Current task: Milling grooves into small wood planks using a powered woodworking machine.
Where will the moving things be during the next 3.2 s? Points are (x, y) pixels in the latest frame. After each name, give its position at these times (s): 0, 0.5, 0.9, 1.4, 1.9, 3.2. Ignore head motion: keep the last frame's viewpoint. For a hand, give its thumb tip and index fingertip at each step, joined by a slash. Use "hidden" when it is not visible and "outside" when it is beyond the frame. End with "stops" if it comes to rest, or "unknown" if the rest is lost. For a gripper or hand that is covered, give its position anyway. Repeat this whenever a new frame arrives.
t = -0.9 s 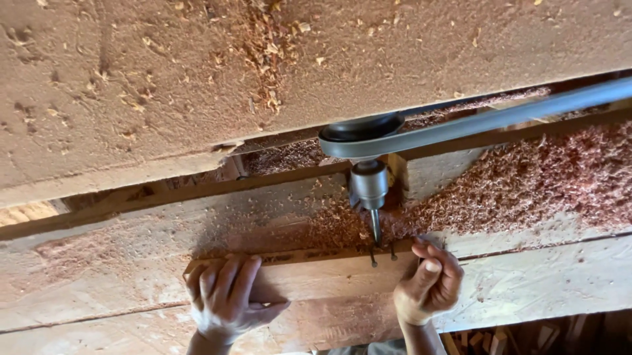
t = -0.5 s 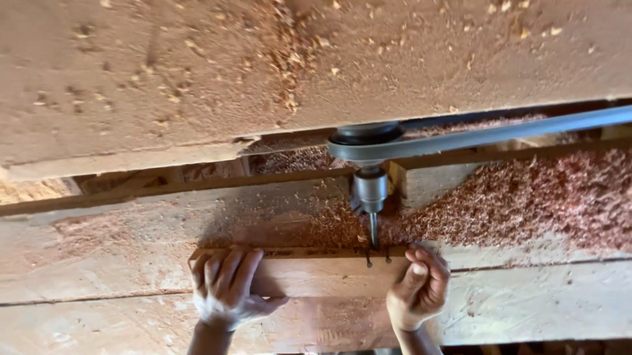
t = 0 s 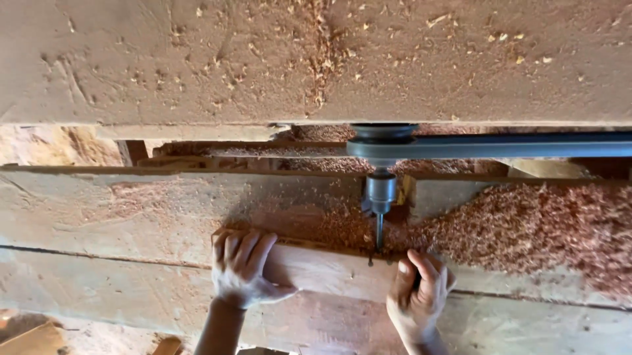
small wooden plank: (331, 269) (349, 274) (337, 274) (330, 271) (342, 276) outside
left hand: (303, 275)/(271, 234) (323, 281)/(288, 245) (309, 278)/(278, 244) (302, 280)/(269, 244) (311, 282)/(279, 246) outside
right hand: (403, 261)/(410, 251) (421, 260)/(432, 252) (425, 262)/(437, 255) (409, 259)/(415, 252) (416, 263)/(419, 260) outside/(492, 338)

